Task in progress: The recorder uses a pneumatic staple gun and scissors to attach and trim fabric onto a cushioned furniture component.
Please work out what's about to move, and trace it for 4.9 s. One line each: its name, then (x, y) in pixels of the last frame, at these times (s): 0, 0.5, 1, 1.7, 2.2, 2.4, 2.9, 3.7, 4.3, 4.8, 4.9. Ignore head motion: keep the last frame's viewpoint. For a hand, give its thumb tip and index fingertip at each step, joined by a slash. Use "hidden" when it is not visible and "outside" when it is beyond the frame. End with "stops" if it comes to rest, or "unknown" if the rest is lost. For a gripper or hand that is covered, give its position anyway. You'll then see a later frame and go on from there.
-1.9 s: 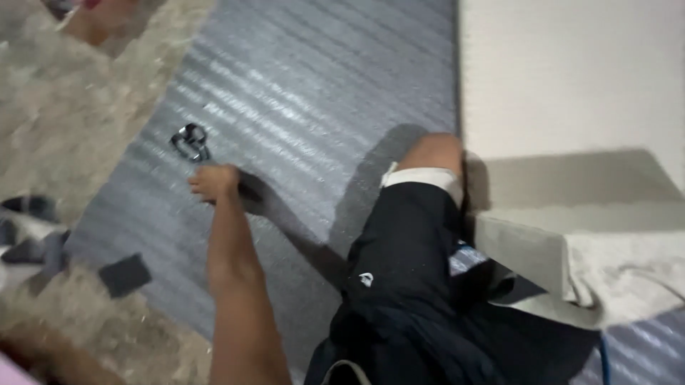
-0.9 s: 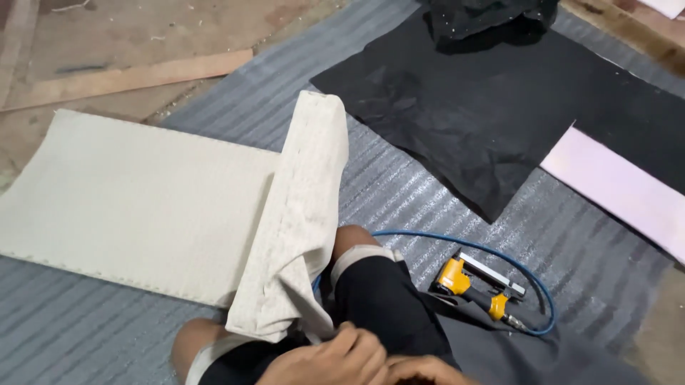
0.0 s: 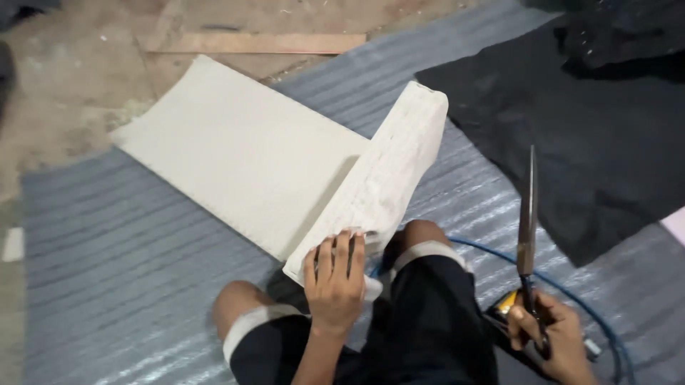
large black-handled scissors: (526, 262) (479, 275) (442, 256) (286, 246) (276, 245) (279, 237) (263, 247) (199, 239) (231, 234) (172, 203) (173, 205)
L-shaped beige upholstered panel: (294, 171) (222, 189) (222, 178) (268, 147) stops
large beige fabric offcut with dark backing: (380, 209) (194, 291) (131, 272) (40, 220) (130, 190) (124, 190) (119, 196) (157, 186) (162, 189) (60, 216) (76, 207)
left hand: (353, 258)/(347, 240) (115, 310)/(123, 292) (149, 283)/(174, 272) (77, 197)/(86, 212) (104, 142)/(112, 170) (104, 140)/(101, 173) (99, 148)/(92, 182) (86, 164)/(92, 194) (104, 143)/(112, 163) outside outside/(6, 121)
right hand: (506, 315)/(506, 317) (466, 314)/(479, 318) (428, 304)/(461, 272) (317, 290)/(340, 236) (306, 291)/(331, 238) (309, 277)/(335, 236) (268, 281)/(283, 233) (227, 266)/(235, 231) (213, 254)/(219, 208) (215, 245)/(224, 192) (214, 232)/(220, 194)

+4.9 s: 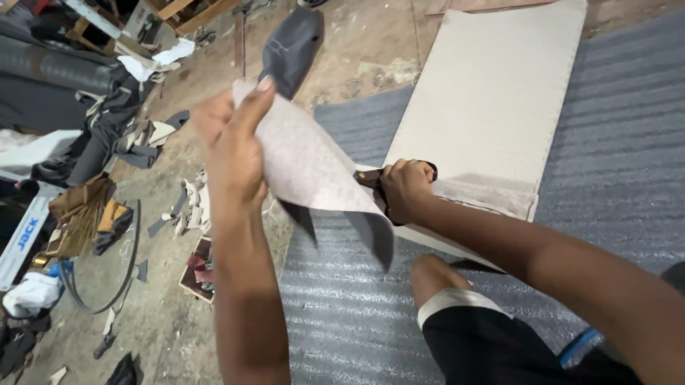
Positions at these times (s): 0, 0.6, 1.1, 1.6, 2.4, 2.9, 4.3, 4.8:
large black-handled scissors: (369, 178) (381, 184) (374, 185) (365, 187) (336, 199) (349, 195) (345, 238) (542, 327)
large beige fabric offcut with dark backing: (305, 166) (320, 176) (320, 169) (298, 133) (417, 159) (330, 173) (352, 149) hidden
left hand: (264, 89)/(269, 104) (277, 175)/(273, 154) (301, 190)/(285, 179) (273, 66)/(276, 58) (334, 187)/(316, 163) (345, 144)/(322, 132) (301, 121)/(303, 109) unknown
right hand: (396, 211)/(410, 176) (407, 229)/(420, 187) (404, 231)/(418, 186) (390, 241)/(413, 189) (385, 247)/(390, 203) (373, 244)/(393, 196) (382, 241)/(382, 240) (587, 374)/(592, 346)

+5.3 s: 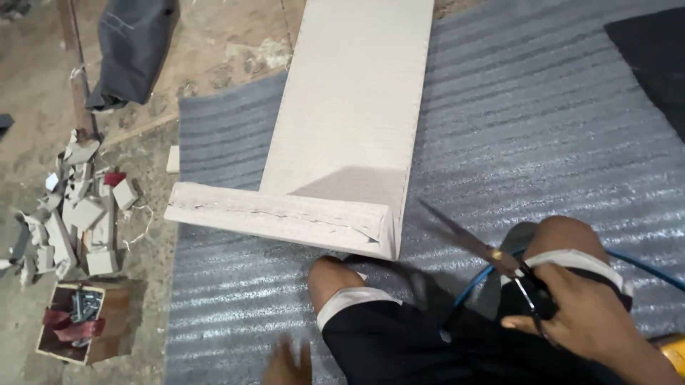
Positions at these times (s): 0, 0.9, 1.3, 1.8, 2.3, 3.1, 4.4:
large black-handled scissors: (498, 257) (465, 263) (459, 261) (468, 268) (464, 268) (449, 267) (681, 246)
L-shaped beige upholstered panel: (340, 134) (340, 134) (340, 134) (340, 134) (340, 134) (340, 134) (356, 150)
right hand: (512, 317)/(540, 282) (488, 321)/(522, 270) (490, 319)/(520, 277) (496, 330)/(530, 286) (496, 320)/(529, 291) (485, 316)/(519, 283) (649, 244)/(660, 270)

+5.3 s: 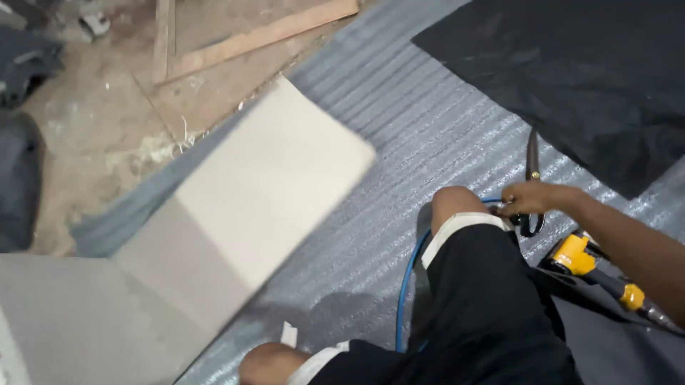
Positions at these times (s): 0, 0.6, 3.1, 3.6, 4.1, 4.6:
large black-handled scissors: (533, 180) (450, 157) stops
L-shaped beige upholstered panel: (203, 246) (227, 244) (215, 199) (235, 172) (193, 192) (279, 220)
small grey and beige fabric scrap: (289, 334) (289, 334) hidden (280, 274) (242, 266) (233, 310)
left hand: (184, 376)/(167, 363) (255, 267)/(253, 312) unknown
right hand: (501, 211)/(511, 205) (374, 190)/(386, 174) (373, 182)/(397, 178) (380, 155)/(401, 149) (348, 262)/(342, 244) (356, 290)/(345, 280)

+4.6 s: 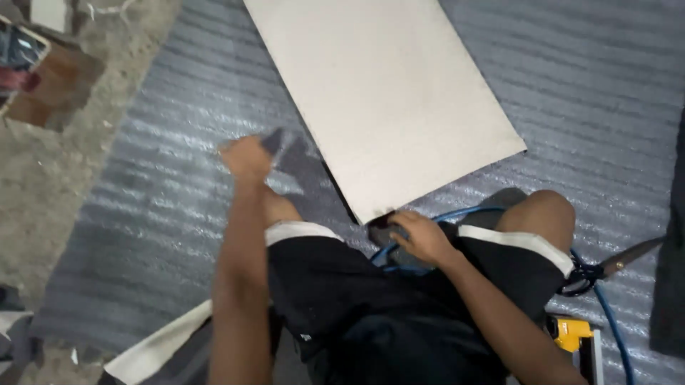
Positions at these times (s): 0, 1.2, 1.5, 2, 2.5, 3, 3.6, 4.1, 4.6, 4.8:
L-shaped beige upholstered panel: (375, 86) (375, 86) (375, 86) (375, 86) (375, 86) (375, 86) (375, 86) (416, 143) (411, 147) (408, 149)
small grey and beige fabric scrap: (280, 144) (253, 181) stops
left hand: (267, 155)/(263, 151) (385, 238)/(377, 226) (383, 237)/(374, 225) (386, 232)/(379, 220) (375, 222)/(374, 219) (380, 227)/(376, 224) stops
right hand: (392, 240)/(391, 224) (385, 220)/(381, 215) (385, 221)/(381, 215) (386, 224)/(380, 217) (385, 226)/(377, 219) (383, 229)/(377, 220) (380, 230)/(377, 221) (376, 228)/(373, 217) (374, 230)/(372, 221) (374, 231)/(370, 223)

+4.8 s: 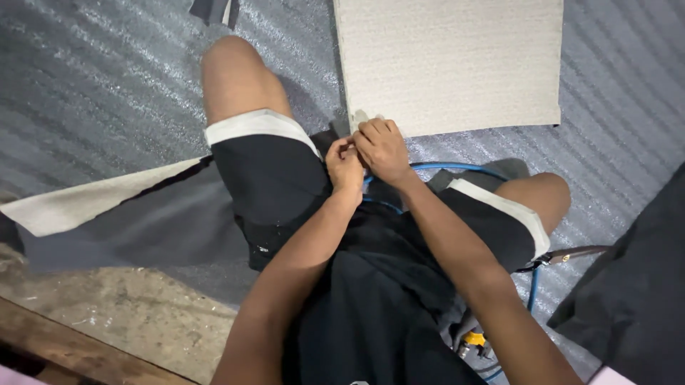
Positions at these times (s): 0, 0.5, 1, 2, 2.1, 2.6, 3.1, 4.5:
L-shaped beige upholstered panel: (449, 59) (428, 52) (414, 46) (414, 46) (414, 46) (414, 46) (414, 46) (425, 22)
yellow pneumatic staple gun: (475, 340) (475, 340) (475, 340) (475, 340) (475, 340) (475, 340) (475, 340) (516, 289)
left hand: (355, 146)/(356, 138) (357, 144)/(353, 140) (356, 145)/(349, 139) (351, 146)/(354, 136) (351, 146)/(352, 136) (354, 147)/(347, 143) (362, 146)/(350, 144) (345, 134)/(341, 134)
right hand: (355, 148)/(355, 137) (353, 150)/(351, 138) (354, 147)/(348, 137) (354, 143)/(353, 135) (353, 144)/(352, 134) (350, 153)/(347, 141) (352, 158)/(347, 141) (512, 279)/(520, 279)

